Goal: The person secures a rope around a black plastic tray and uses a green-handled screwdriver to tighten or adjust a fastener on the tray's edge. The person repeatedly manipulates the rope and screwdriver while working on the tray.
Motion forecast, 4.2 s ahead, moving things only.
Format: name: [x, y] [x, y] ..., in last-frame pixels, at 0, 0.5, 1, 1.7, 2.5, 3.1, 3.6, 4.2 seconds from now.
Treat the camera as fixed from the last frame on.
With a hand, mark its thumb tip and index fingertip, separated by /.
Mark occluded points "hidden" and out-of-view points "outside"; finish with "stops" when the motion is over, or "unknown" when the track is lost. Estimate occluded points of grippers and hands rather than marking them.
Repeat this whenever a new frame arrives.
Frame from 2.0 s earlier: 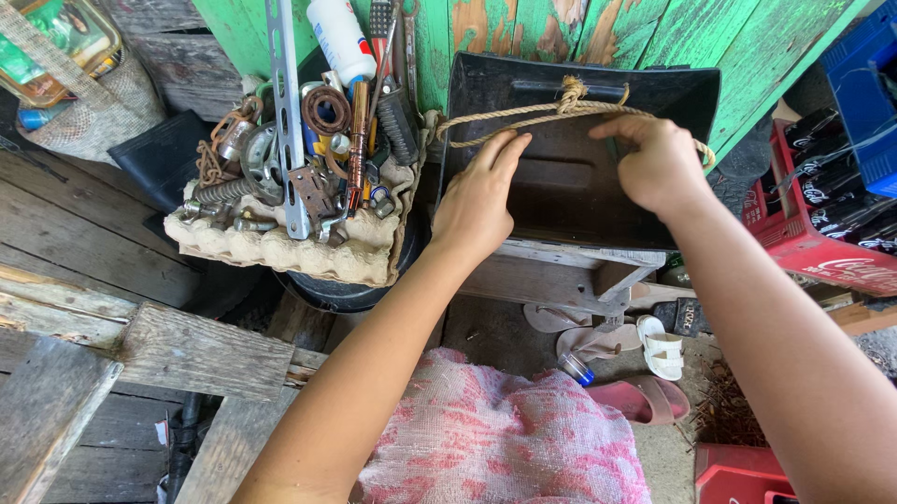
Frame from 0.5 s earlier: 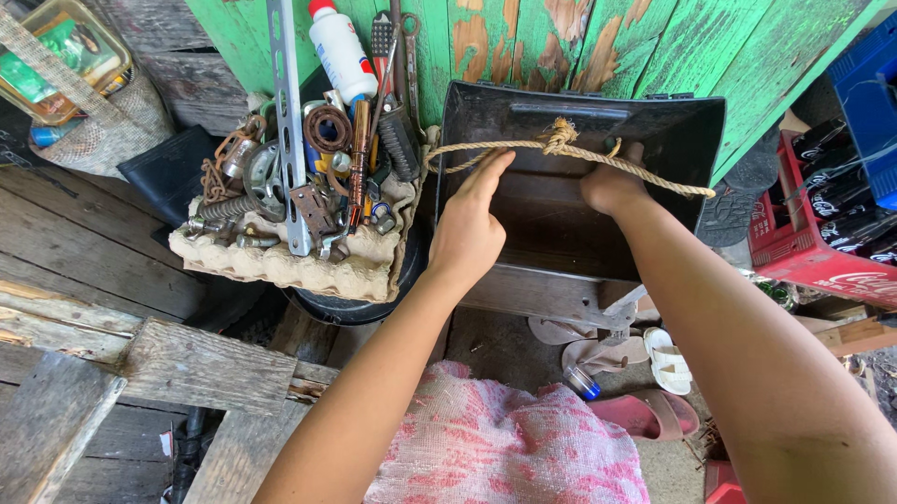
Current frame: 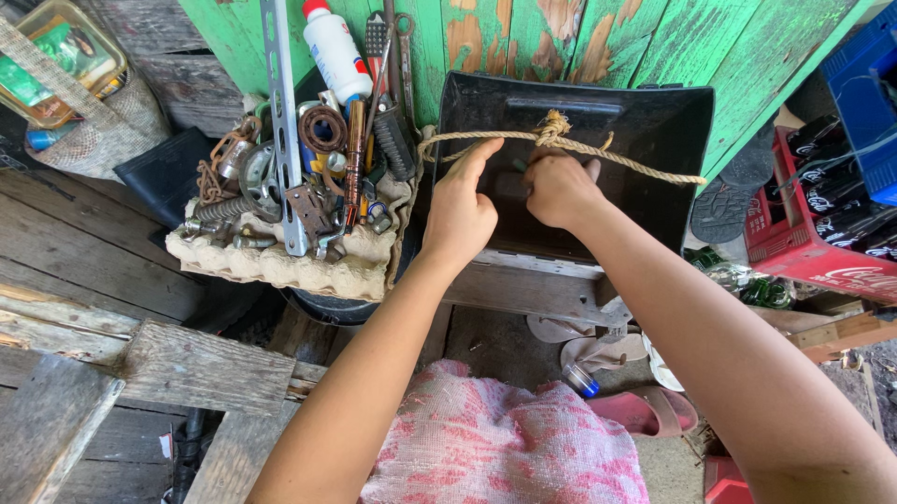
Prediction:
small green stick tool: [520, 165] [509, 130] [396, 149] [230, 178] hidden hidden [237, 212] [237, 212]
left hand: [471, 196]/[497, 138] [495, 135]/[505, 100] [412, 112]/[403, 80] [230, 190]/[224, 163] [247, 226]/[219, 184] [250, 183]/[244, 137] [384, 164]/[401, 124] [468, 167]/[486, 141]
right hand: [535, 195]/[524, 188] [519, 148]/[523, 113] [415, 127]/[413, 71] [258, 201]/[234, 148] [260, 218]/[224, 167] [317, 175]/[278, 112] [506, 119]/[485, 75] [532, 169]/[521, 153]

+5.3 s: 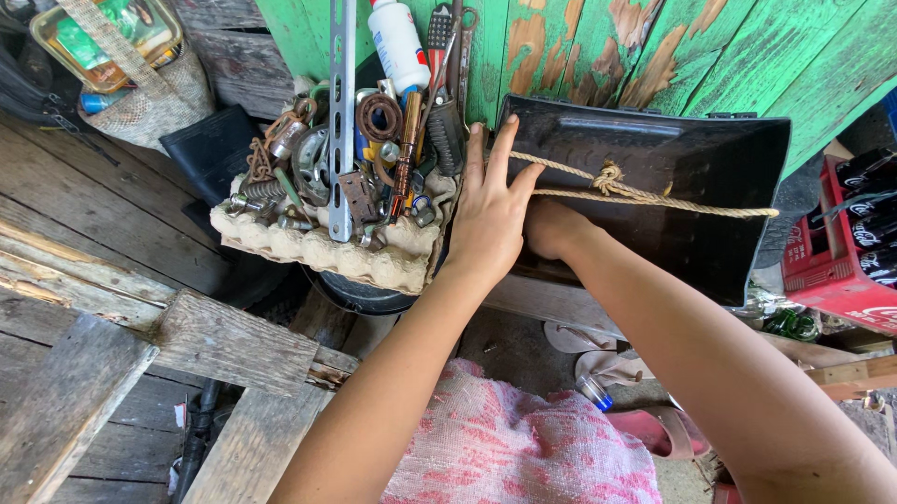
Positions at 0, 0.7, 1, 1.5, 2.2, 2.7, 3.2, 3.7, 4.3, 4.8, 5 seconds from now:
black plastic box with rope handle: [638, 199] [632, 196] [632, 181] [618, 171] [619, 169] [621, 177] [615, 180] [625, 184] stops
left hand: [509, 203]/[539, 165] [505, 199]/[535, 163] [503, 183]/[534, 150] [515, 161]/[538, 136] [503, 172]/[516, 127] [479, 185]/[497, 124] [477, 194]/[494, 130] [484, 203]/[497, 140] [484, 213]/[497, 145] stops
right hand: [527, 232]/[518, 220] [515, 237]/[514, 229] [529, 223]/[520, 214] [557, 166]/[547, 160] [557, 179]/[542, 151] [539, 207]/[526, 192] [530, 241]/[518, 237] [522, 242]/[510, 241] [526, 240]/[510, 237] [565, 235]/[550, 230] [574, 242]/[560, 234]

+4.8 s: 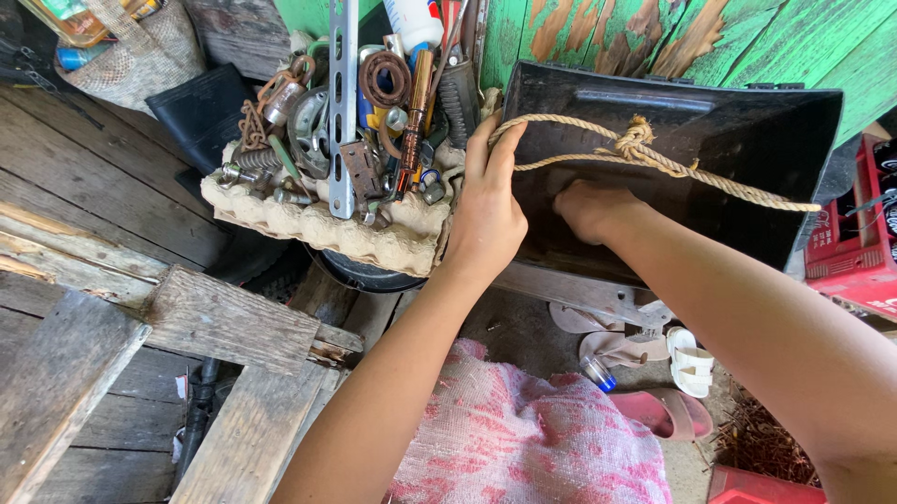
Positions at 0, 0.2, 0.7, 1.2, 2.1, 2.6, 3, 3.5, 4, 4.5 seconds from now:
black plastic box with rope handle: [664, 174] [662, 173] [663, 167] [651, 144] [646, 149] stops
small shiny metal socket piece: hidden hidden hidden [588, 145] [537, 90] [409, 84] [318, 130] [300, 192] [300, 192] [356, 144]
left hand: [500, 191]/[519, 119] [500, 194]/[520, 121] [507, 185]/[526, 109] [523, 137]/[550, 79] [539, 125]/[535, 66] [410, 107]/[409, 60] [325, 143]/[318, 112] [312, 204]/[294, 185] [312, 209]/[289, 181] [379, 163]/[353, 132]
right hand: [583, 219]/[566, 213] [592, 227]/[577, 218] [577, 225]/[559, 208] [581, 163]/[582, 141] [545, 79]/[560, 40] [417, 93]/[415, 48] [341, 141]/[316, 94] [346, 167]/[298, 135] [361, 158]/[317, 124] [458, 105]/[422, 78]

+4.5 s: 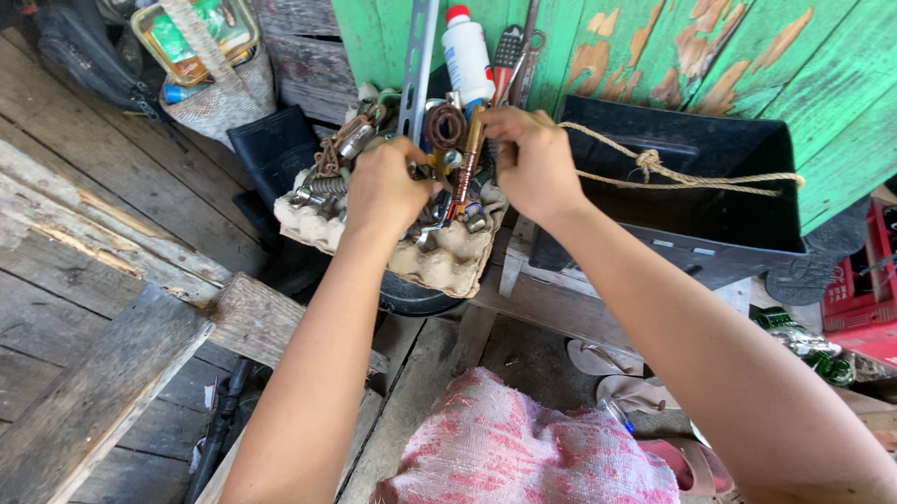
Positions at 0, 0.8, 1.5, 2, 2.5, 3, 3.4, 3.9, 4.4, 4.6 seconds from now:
left hand: [438, 188]/[419, 161] [555, 165]/[581, 122] [564, 167]/[591, 138] [581, 169]/[588, 141] [577, 188]/[596, 113] [555, 157]/[592, 102] [573, 159]/[615, 100] [588, 147]/[575, 91] [457, 317]/[465, 269] [455, 325]/[462, 279]
right hand: [512, 144]/[485, 120] [704, 206]/[709, 178] [743, 153]/[765, 145] [736, 158]/[762, 141] [730, 159]/[779, 133] [697, 175]/[758, 91] [681, 185]/[739, 102] [612, 174]/[600, 138] [482, 307]/[468, 285] [474, 314]/[463, 293]

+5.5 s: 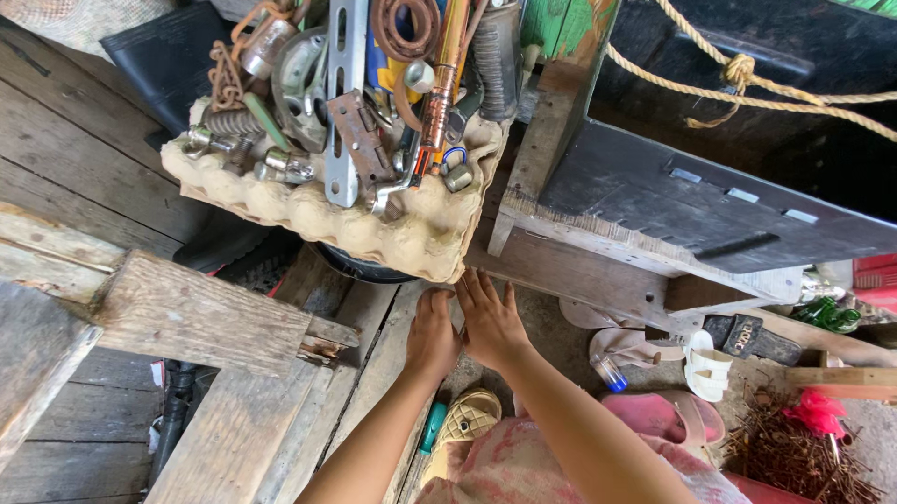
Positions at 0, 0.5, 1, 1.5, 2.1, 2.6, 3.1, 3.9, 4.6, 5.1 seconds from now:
long rusty metal rod: hidden hidden hidden hidden hidden hidden [269, 328] [95, 35] outside outside
left hand: [455, 329]/[448, 289] [452, 328]/[445, 288] [433, 278]/[430, 254] [434, 306]/[440, 292] [439, 319]/[450, 320] [368, 319]/[377, 316] [264, 285]/[257, 279] outside outside outside
right hand: [471, 333]/[460, 277] [469, 336]/[451, 280] [464, 331]/[447, 282] [456, 328]/[450, 291] [455, 321]/[452, 304] [387, 340]/[362, 281] [256, 308]/[194, 239] outside outside outside

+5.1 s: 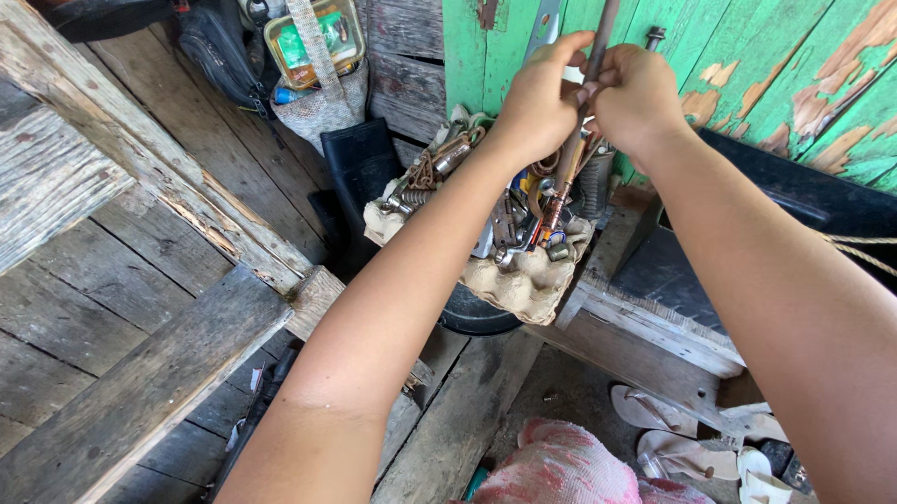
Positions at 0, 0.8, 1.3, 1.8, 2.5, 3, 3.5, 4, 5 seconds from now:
long rusty metal rod: [589, 87] [609, 146] [598, 154] [596, 154] [594, 150] [589, 150] [591, 150] [572, 133] [566, 134]
left hand: [587, 88]/[589, 33] [600, 150]/[610, 103] [588, 157]/[598, 104] [587, 159]/[594, 108] [589, 160]/[594, 107] [588, 158]/[590, 106] [577, 144]/[585, 94] [558, 123]/[569, 97] [563, 175]/[566, 126]
right hand: [590, 89]/[583, 77] [612, 150]/[607, 140] [601, 160]/[600, 140] [599, 166]/[608, 136] [596, 176]/[606, 146] [587, 176]/[600, 154] [578, 175]/[600, 152] [570, 128]/[582, 114] [555, 151]/[582, 131]

